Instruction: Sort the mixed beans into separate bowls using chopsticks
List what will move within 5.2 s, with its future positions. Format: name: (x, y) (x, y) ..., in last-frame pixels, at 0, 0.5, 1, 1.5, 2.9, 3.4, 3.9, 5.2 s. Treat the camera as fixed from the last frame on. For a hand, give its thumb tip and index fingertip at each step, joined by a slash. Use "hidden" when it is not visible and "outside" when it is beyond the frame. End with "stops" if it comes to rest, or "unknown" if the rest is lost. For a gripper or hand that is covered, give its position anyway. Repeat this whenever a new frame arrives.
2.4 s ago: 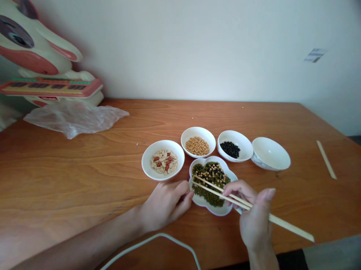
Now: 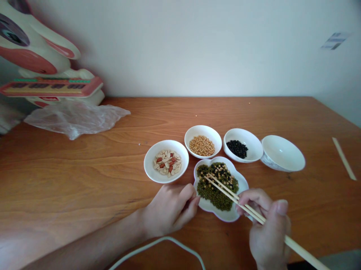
pair of wooden chopsticks: (256, 216) (255, 217) (256, 217) (255, 216) (270, 212) (264, 215) (264, 216) (265, 218)
right hand: (283, 206)/(240, 208) (289, 213)/(240, 210) (286, 210)/(238, 208) (289, 212)/(238, 207) (326, 217)/(264, 210) (271, 198)/(247, 205) (272, 200)/(246, 203) (279, 210)/(251, 209)

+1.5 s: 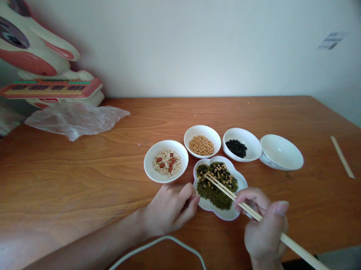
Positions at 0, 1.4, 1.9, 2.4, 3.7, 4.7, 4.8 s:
pair of wooden chopsticks: (254, 214) (269, 210) (263, 213) (263, 214) (263, 216) (276, 204) (276, 201)
right hand: (287, 209)/(237, 206) (323, 214)/(263, 208) (269, 197)/(246, 203) (270, 199)/(245, 201) (277, 208)/(250, 208) (304, 208)/(269, 197) (300, 204)/(268, 195)

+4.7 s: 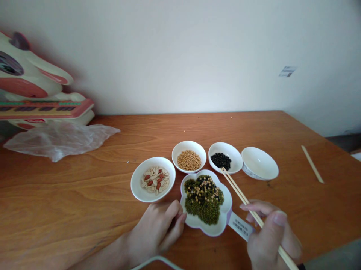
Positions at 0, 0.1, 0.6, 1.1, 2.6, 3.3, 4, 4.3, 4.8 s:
pair of wooden chopsticks: (254, 214) (255, 212) (254, 213) (236, 230) (240, 227) (243, 224) stops
right hand: (275, 216)/(249, 209) (272, 213)/(248, 206) (274, 213)/(247, 207) (242, 222)/(227, 224) (244, 211)/(226, 216) (251, 209)/(227, 215) (245, 205)/(224, 212) (247, 205)/(225, 213) (251, 209)/(228, 216)

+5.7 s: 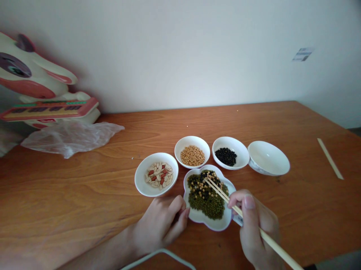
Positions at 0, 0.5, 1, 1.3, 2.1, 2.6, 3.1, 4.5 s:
pair of wooden chopsticks: (246, 218) (248, 213) (263, 211) (244, 198) (253, 214) (253, 210) (248, 204) (248, 205)
left hand: (185, 210)/(183, 217) (185, 209)/(182, 216) (185, 210)/(183, 215) (185, 210)/(183, 215) (185, 210)/(184, 216) (187, 211)/(184, 216) (187, 210)/(184, 215) (187, 210)/(191, 189)
right hand: (246, 198)/(230, 210) (247, 195)/(230, 206) (298, 212)/(252, 206) (251, 181)/(227, 188) (254, 195)/(235, 205) (250, 188)/(235, 202) (245, 186)/(232, 199) (247, 185)/(231, 201)

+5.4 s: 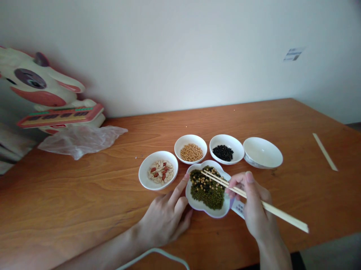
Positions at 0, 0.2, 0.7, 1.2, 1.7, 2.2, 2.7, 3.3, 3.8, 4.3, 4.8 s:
pair of wooden chopsticks: (248, 197) (240, 192) (244, 196) (245, 196) (244, 196) (247, 197) (244, 196) (249, 198) (246, 190) (240, 190) (255, 193)
right hand: (245, 176)/(230, 191) (239, 174)/(225, 189) (241, 178)/(227, 191) (242, 177)/(228, 192) (242, 178)/(228, 192) (250, 178)/(230, 192) (242, 178)/(228, 193) (256, 180)/(233, 194) (260, 175)/(232, 185) (247, 174)/(225, 184) (265, 174)/(240, 186)

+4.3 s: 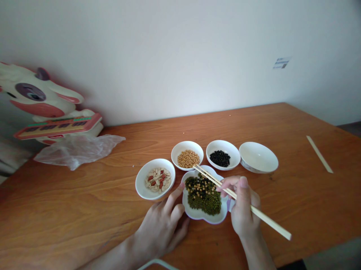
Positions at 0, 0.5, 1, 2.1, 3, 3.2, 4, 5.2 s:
pair of wooden chopsticks: (237, 197) (251, 199) (241, 199) (238, 199) (238, 203) (238, 201) (241, 202) (243, 197)
right hand: (242, 180)/(222, 191) (260, 180)/(237, 192) (238, 182)/(227, 196) (237, 182)/(223, 195) (238, 185)/(224, 198) (237, 185)/(223, 198) (247, 184)/(226, 197) (252, 177)/(229, 191)

